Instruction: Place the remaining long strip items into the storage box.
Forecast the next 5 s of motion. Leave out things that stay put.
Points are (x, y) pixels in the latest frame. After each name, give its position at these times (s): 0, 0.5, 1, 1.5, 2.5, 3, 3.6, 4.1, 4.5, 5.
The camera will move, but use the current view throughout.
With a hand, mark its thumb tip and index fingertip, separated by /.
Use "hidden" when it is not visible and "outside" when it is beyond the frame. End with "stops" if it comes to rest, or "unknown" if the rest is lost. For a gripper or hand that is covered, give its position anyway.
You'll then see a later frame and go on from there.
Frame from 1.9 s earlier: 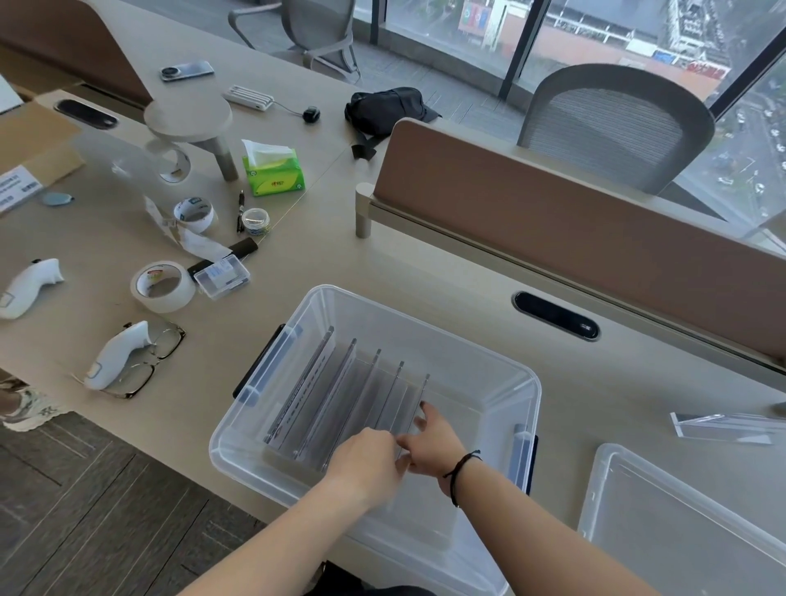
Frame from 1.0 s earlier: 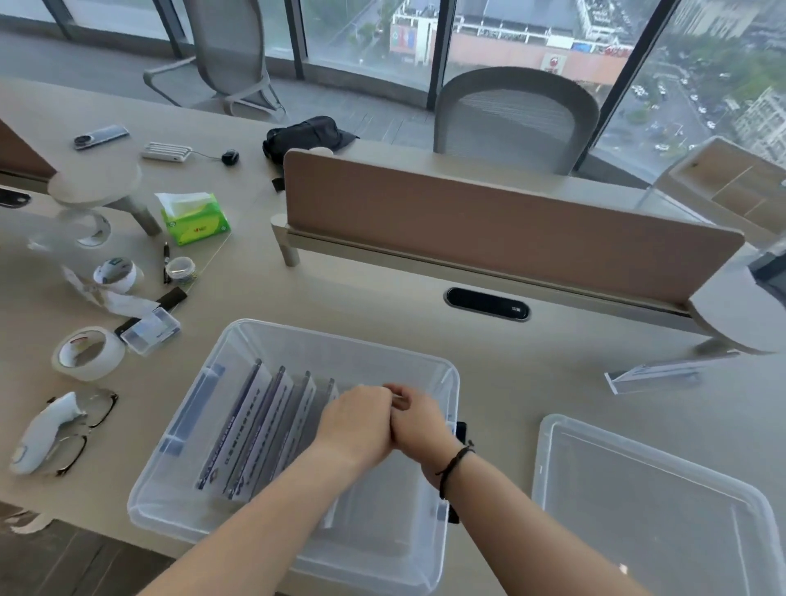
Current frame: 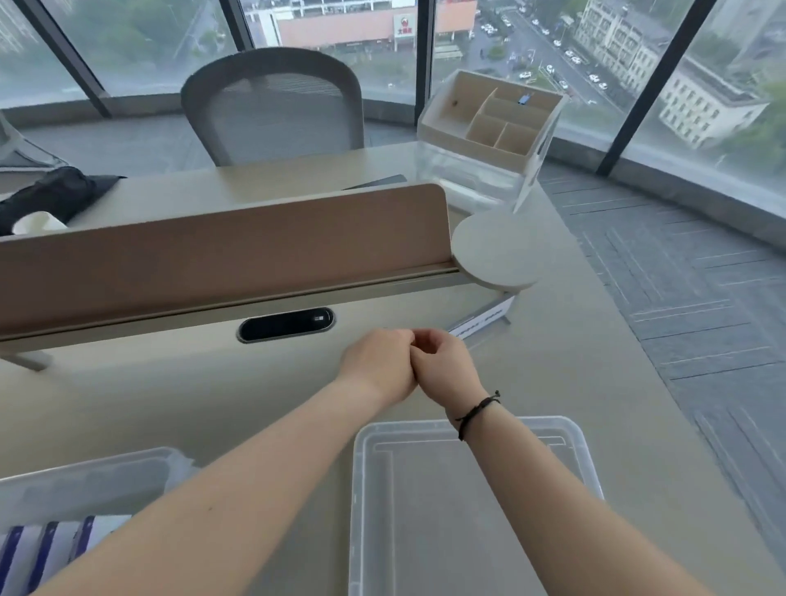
clear acrylic nameplate strip: (476, 323) (469, 329) (437, 364) (422, 362) (86, 483) (83, 576) (159, 576) (158, 575) (144, 575) (130, 575)
left hand: (404, 360)/(419, 353) (440, 342)/(439, 339) (401, 344)/(406, 349) (384, 339)/(385, 342) outside outside outside outside outside outside
right hand: (409, 352)/(399, 342) (467, 345)/(468, 322) (480, 346)/(476, 338) (464, 345)/(468, 347) (64, 467)/(95, 438) (22, 544)/(45, 512) (127, 536)/(122, 531) (145, 528)/(135, 531) (131, 534)/(117, 527) (118, 546)/(106, 527)

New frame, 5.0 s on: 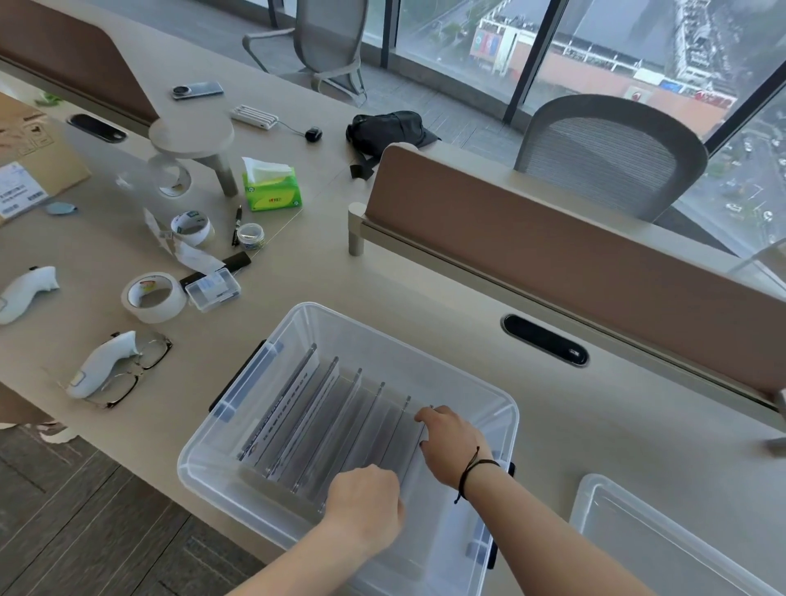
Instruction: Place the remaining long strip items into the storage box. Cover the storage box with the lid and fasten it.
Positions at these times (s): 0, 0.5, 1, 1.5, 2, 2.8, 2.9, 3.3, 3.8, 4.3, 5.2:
clear acrylic nameplate strip: (411, 458) (414, 479) stops
translucent plastic lid: (663, 555) (663, 555) (663, 555) (663, 555) outside outside (677, 581) (609, 523) (488, 466) (372, 430) (360, 438)
left hand: (399, 494)/(382, 505) (459, 458)/(461, 454) (626, 511)/(625, 513) (649, 580)/(620, 537) (618, 552)/(591, 500) (643, 471)/(650, 484) (643, 456)/(648, 459) (573, 399)/(574, 392) (425, 345)/(431, 353) (288, 317)/(288, 335) (284, 324)/(275, 344)
right hand: (432, 436)/(417, 414) (465, 432)/(446, 407) (642, 478)/(614, 459) outside outside outside outside (745, 568)/(747, 555) (640, 493)/(645, 483) (511, 444)/(527, 428) (504, 449)/(513, 448)

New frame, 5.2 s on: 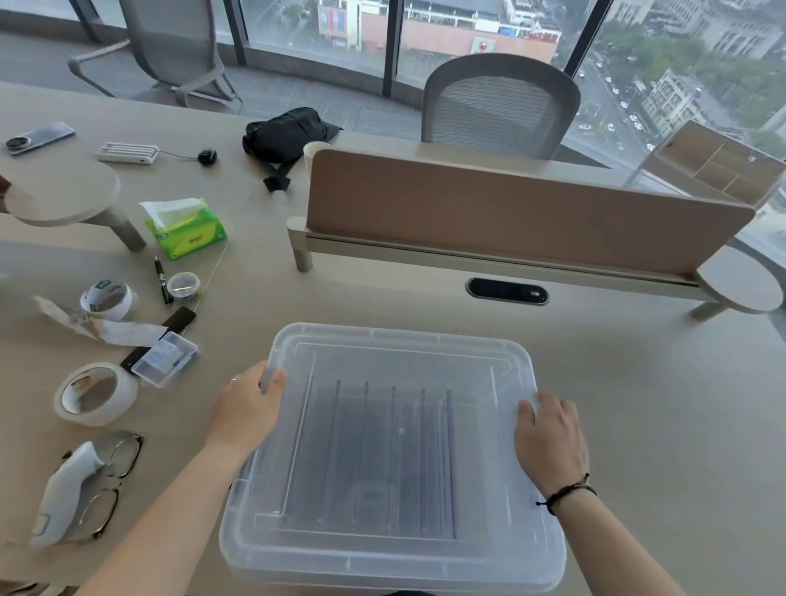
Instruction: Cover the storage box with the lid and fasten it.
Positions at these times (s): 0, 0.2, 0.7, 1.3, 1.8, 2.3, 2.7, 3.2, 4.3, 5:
translucent plastic lid: (395, 449) (397, 448) (399, 448) (399, 455) (431, 431) (450, 423) stops
clear storage box with black latches: (393, 465) (393, 465) (395, 463) (396, 468) (427, 444) (447, 435) stops
left hand: (279, 369)/(276, 393) (283, 371)/(283, 392) (288, 371)/(289, 380) (283, 385)/(273, 386) (315, 362)/(311, 386) (338, 357)/(312, 365) (339, 355)/(305, 375) (331, 368)/(322, 390) (362, 370)/(318, 347) (425, 391)/(401, 344)
right hand: (530, 403)/(533, 399) (530, 407)/(534, 400) (530, 408)/(533, 401) (530, 424)/(527, 416) (554, 403)/(548, 399) (567, 398)/(571, 393) (563, 397)/(568, 407) (565, 400)/(572, 419) (543, 401)/(568, 375) (484, 404)/(496, 365)

